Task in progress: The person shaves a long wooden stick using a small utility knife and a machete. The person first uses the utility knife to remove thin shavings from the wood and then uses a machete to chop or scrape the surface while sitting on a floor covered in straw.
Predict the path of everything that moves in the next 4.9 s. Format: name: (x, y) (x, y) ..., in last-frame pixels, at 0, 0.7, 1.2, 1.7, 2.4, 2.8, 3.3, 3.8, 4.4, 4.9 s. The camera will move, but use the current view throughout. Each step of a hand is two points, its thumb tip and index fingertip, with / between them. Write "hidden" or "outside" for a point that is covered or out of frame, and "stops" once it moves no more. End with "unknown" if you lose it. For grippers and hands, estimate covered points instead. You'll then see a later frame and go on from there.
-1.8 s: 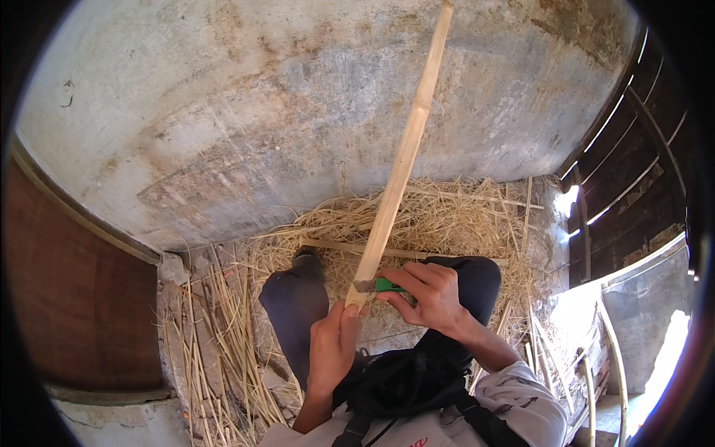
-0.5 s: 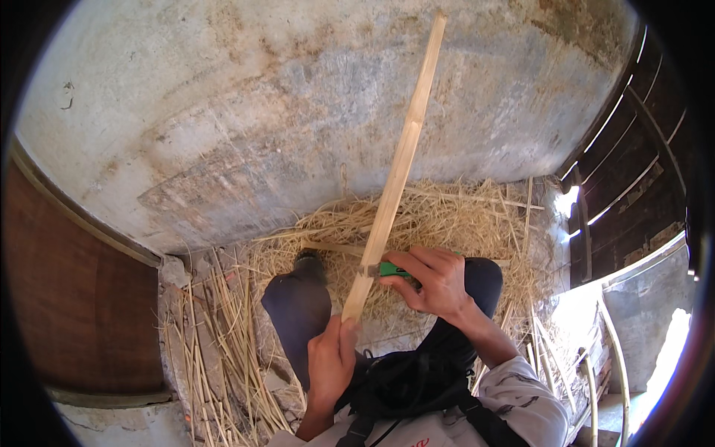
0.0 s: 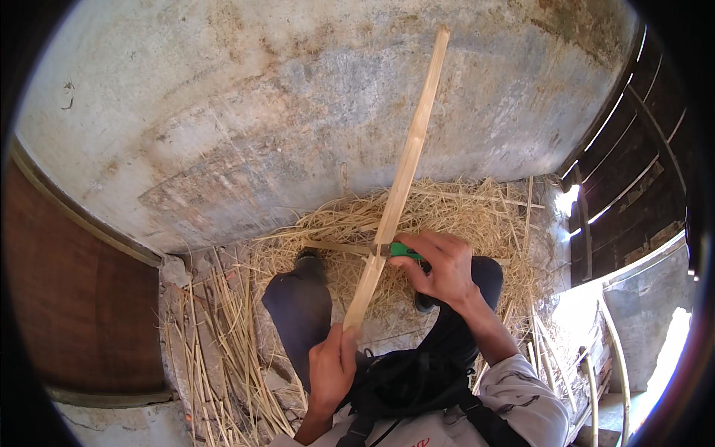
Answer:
long flat bamboo stick: (399, 192) (395, 203) (388, 206) (399, 196) (403, 208) (390, 200) (406, 207) (407, 206) (418, 211) (386, 204)
green utility knife: (401, 250) (412, 217) (405, 220) (422, 223) (432, 230) (438, 244) (423, 242) (423, 240) (440, 239) (459, 213)
left hand: (349, 332)/(352, 336) (346, 341)/(350, 350) (344, 344)/(345, 348) (341, 337)/(353, 345) (359, 323)/(361, 300) (371, 303)/(378, 292) (365, 299)/(363, 286) (363, 298)/(359, 286) (365, 301)/(371, 292) (348, 303)/(366, 301)
right hand: (394, 260)/(399, 240) (402, 226)/(410, 211) (397, 228)/(403, 210) (413, 225)/(401, 230) (400, 236)/(407, 234) (407, 244)/(414, 230) (391, 252)/(389, 253) (396, 251)/(392, 253) (424, 249)/(416, 253) (445, 224)/(450, 212)

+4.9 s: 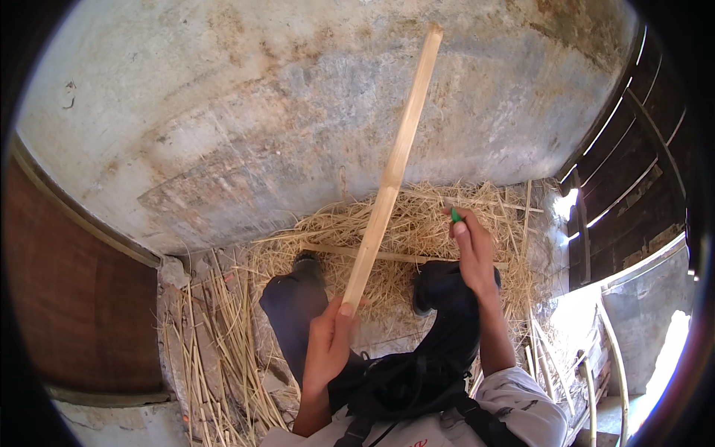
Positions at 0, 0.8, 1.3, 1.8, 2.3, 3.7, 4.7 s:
long flat bamboo stick: (383, 208) (398, 205) (394, 208) (387, 212) (381, 218) (393, 217) (408, 233)
green utility knife: (456, 217) (403, 255) (400, 256) (408, 238) (401, 268) (412, 234) (432, 221)
left hand: (345, 305)/(363, 303) (360, 311)/(366, 308) (360, 312)/(363, 310) (348, 319)/(351, 323) (345, 325)/(350, 328) (354, 333)/(353, 333) (355, 327)/(353, 311)
right hand: (443, 228)/(447, 216) (396, 269)/(402, 239) (391, 268)/(398, 239) (403, 247)/(409, 228) (389, 278)/(394, 257) (402, 241)/(409, 223) (405, 225)/(399, 209)

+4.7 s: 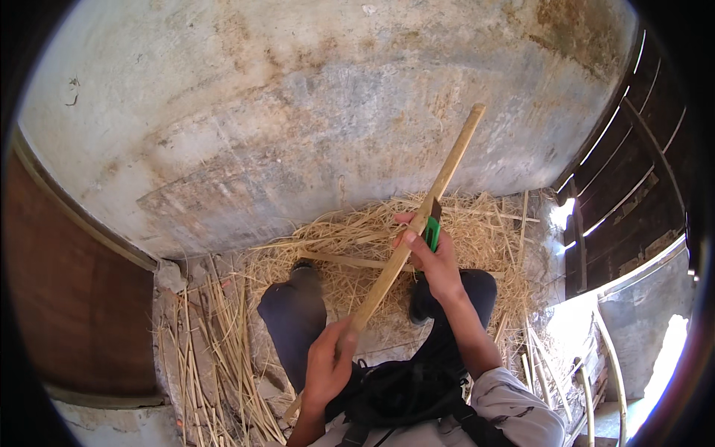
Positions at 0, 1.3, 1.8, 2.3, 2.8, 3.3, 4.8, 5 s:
long flat bamboo stick: (408, 242) (396, 184) (386, 184) (381, 184) (380, 181) (382, 196) (383, 193) (393, 204)
green utility knife: (431, 231) (388, 307) (378, 309) (378, 304) (376, 301) (418, 267) (383, 291) (407, 253)
left hand: (353, 334)/(352, 318) (372, 333)/(361, 308) (368, 322)/(358, 310) (369, 319)/(352, 318) (369, 320)/(348, 318) (358, 333)/(348, 331) (357, 335)/(349, 333) (360, 346)/(351, 342)
right hand: (405, 234)/(399, 219) (381, 320)/(381, 297) (378, 322)/(372, 294) (375, 318)/(373, 290) (379, 300)/(379, 277) (406, 275)/(409, 257) (376, 301)/(377, 277) (393, 266)/(398, 248)

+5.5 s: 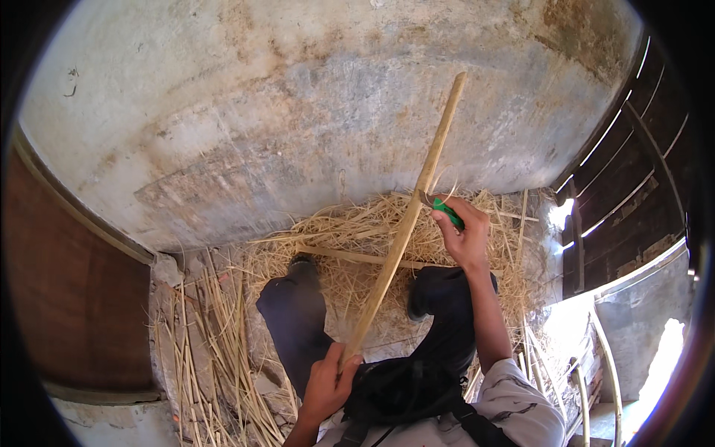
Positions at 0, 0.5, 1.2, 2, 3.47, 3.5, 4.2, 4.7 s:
long flat bamboo stick: (408, 223) (412, 223) (409, 214) (410, 223) (365, 222) (361, 223) (385, 202) (415, 197)
green utility knife: (442, 208) (442, 228) (413, 267) (431, 236) (487, 206) (482, 206) (426, 210) (470, 185)
left hand: (359, 356)/(351, 357) (348, 351)/(331, 344) (363, 316)/(354, 297) (365, 335)/(361, 319) (326, 322)/(339, 355) (325, 320)/(337, 354) (357, 300)/(378, 290) (356, 328)/(361, 317)
right hand: (434, 210)/(439, 198) (410, 232)/(405, 225) (398, 281)/(403, 252) (430, 230)/(439, 214) (465, 201)/(461, 198) (462, 203)/(458, 200) (389, 221)/(386, 213) (439, 178)/(432, 171)

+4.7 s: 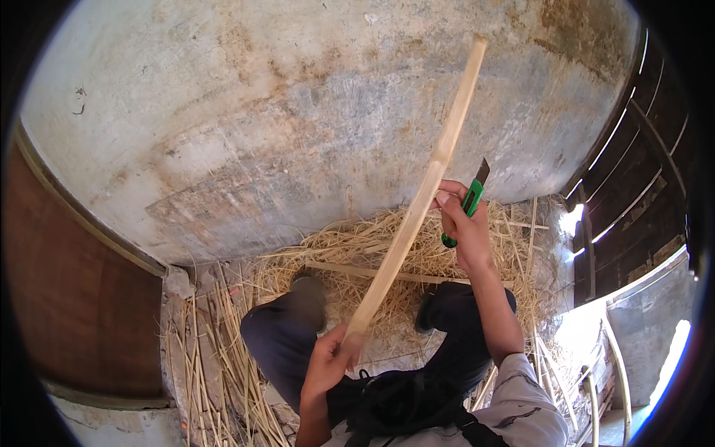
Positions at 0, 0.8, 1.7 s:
long flat bamboo stick: (416, 215) (366, 191) (353, 188)
green utility knife: (470, 201) (381, 294) (368, 297)
left hand: (359, 343)/(364, 332) (363, 320)/(364, 317) (372, 319)/(352, 327)
right hand: (439, 196)/(432, 188) (374, 308)/(374, 284) (366, 308)/(360, 285)

